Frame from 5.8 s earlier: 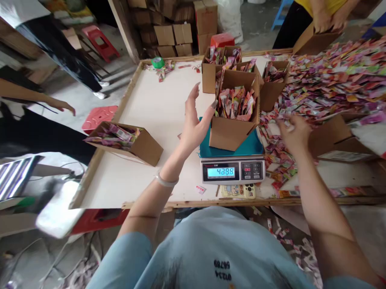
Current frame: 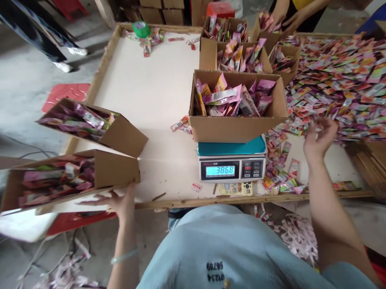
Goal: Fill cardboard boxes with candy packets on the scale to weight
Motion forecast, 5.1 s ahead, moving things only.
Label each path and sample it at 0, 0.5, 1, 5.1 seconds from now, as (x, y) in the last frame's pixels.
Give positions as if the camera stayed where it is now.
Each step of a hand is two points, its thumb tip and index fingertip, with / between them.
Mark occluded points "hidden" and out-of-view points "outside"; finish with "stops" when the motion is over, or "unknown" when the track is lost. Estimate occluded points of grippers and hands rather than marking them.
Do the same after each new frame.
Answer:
open cardboard box of candy: (72, 180) (68, 158) (62, 132) (62, 132)
open cardboard box of candy: (241, 60) (241, 60) (241, 60) (233, 74)

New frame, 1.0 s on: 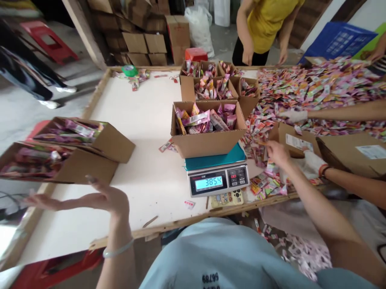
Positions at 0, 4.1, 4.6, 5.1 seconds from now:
open cardboard box of candy: (207, 128) hidden (53, 204) (53, 204)
open cardboard box of candy: (212, 88) (211, 102) (162, 97) (200, 127)
right hand: (269, 144)/(266, 145) (191, 106)/(192, 104) (147, 88)/(145, 89) (181, 145)/(173, 139)

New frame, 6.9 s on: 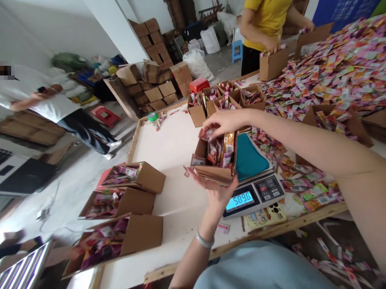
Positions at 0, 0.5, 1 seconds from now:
open cardboard box of candy: (216, 154) (209, 143) (209, 143)
handful of colorful candy packets: (212, 136) (253, 70) (287, 81)
left hand: (235, 175)/(193, 173) (214, 178)/(166, 157) (209, 184)/(169, 169)
right hand: (209, 141)/(204, 138) (243, 65)/(242, 54) (283, 86)/(285, 78)

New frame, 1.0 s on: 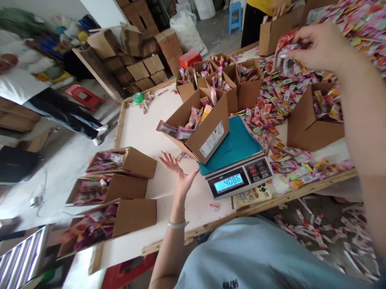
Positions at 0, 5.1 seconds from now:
left hand: (198, 169)/(156, 155) (171, 145)/(178, 133)

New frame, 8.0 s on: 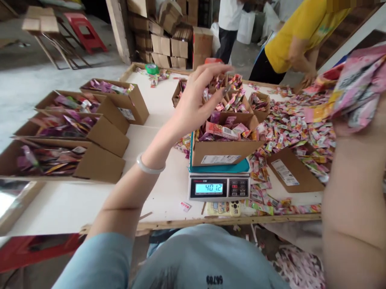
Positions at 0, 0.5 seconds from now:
bunch of pink candy packets: (323, 97) (327, 110)
left hand: (232, 93)/(234, 71) (301, 124)/(278, 127)

